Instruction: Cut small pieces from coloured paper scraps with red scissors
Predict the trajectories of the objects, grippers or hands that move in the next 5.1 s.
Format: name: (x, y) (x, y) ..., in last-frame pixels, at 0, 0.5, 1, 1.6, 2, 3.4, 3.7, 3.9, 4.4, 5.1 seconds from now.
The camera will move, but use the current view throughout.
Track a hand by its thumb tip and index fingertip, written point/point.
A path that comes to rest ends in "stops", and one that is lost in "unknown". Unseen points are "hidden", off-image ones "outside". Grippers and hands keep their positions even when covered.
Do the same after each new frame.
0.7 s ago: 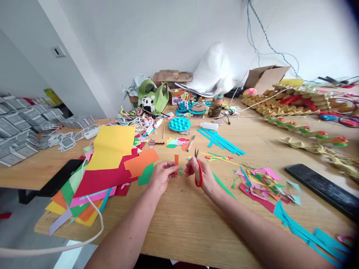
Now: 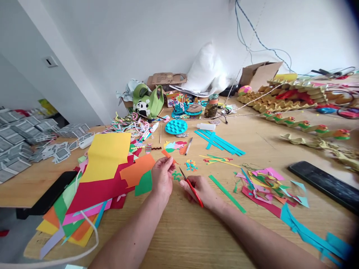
orange paper strip: (168, 155) (173, 161) (173, 166) stops
left hand: (175, 159)/(169, 159) (181, 164)/(176, 167) (184, 169)/(181, 171) stops

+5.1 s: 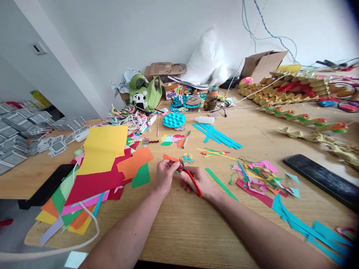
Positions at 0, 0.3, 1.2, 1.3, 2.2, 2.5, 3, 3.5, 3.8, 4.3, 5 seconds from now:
orange paper strip: (171, 158) (170, 158) (171, 159) (171, 159) (171, 159) (172, 157) (172, 157) (174, 156) (174, 156) (175, 155) (178, 153)

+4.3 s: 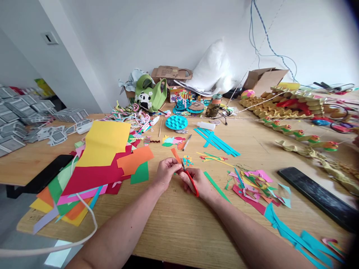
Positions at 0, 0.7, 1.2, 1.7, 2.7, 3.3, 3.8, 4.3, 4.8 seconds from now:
orange paper strip: (177, 155) (180, 154) (183, 155) (184, 155) (187, 156) (189, 159) (191, 166) (192, 166) (191, 170)

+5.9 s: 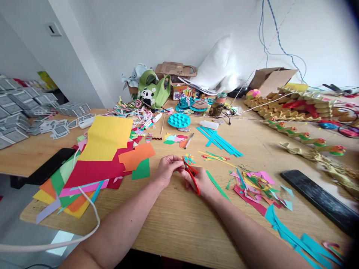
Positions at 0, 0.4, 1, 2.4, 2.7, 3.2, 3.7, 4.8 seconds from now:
red-handled scissors: (191, 176) (191, 176) (192, 175) (192, 174) (192, 174) (199, 174) (191, 175) (192, 175)
left hand: (184, 163)/(182, 163) (184, 163)/(182, 163) (178, 156)/(176, 157) (184, 160)/(182, 161) (182, 158)/(180, 160) (180, 155)/(177, 156) (182, 157)/(179, 158) (184, 161)/(182, 163)
right hand: (177, 173)/(184, 178) (178, 172)/(186, 180) (179, 172)/(188, 184) (179, 171)/(186, 181) (179, 171)/(187, 183) (195, 171)/(192, 183) (179, 171)/(186, 185) (178, 171)/(186, 181)

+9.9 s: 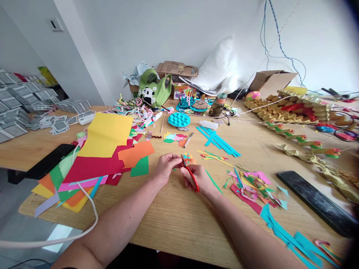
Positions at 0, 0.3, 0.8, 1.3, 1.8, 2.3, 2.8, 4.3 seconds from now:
red-handled scissors: (190, 172) (190, 172) (190, 172) (190, 172) (188, 176) (198, 168) (195, 169) (200, 168)
left hand: (183, 160)/(181, 161) (182, 159)/(180, 160) (182, 159)/(180, 160) (182, 158)/(180, 159) (180, 156)/(177, 157) (185, 159)/(181, 158) (183, 158)/(179, 158) (176, 158)/(175, 158)
right hand: (178, 169)/(186, 180) (177, 169)/(187, 179) (177, 170)/(187, 180) (178, 168)/(186, 179) (176, 174)/(189, 180) (193, 161)/(193, 156) (189, 163)/(190, 160) (193, 160)/(195, 162)

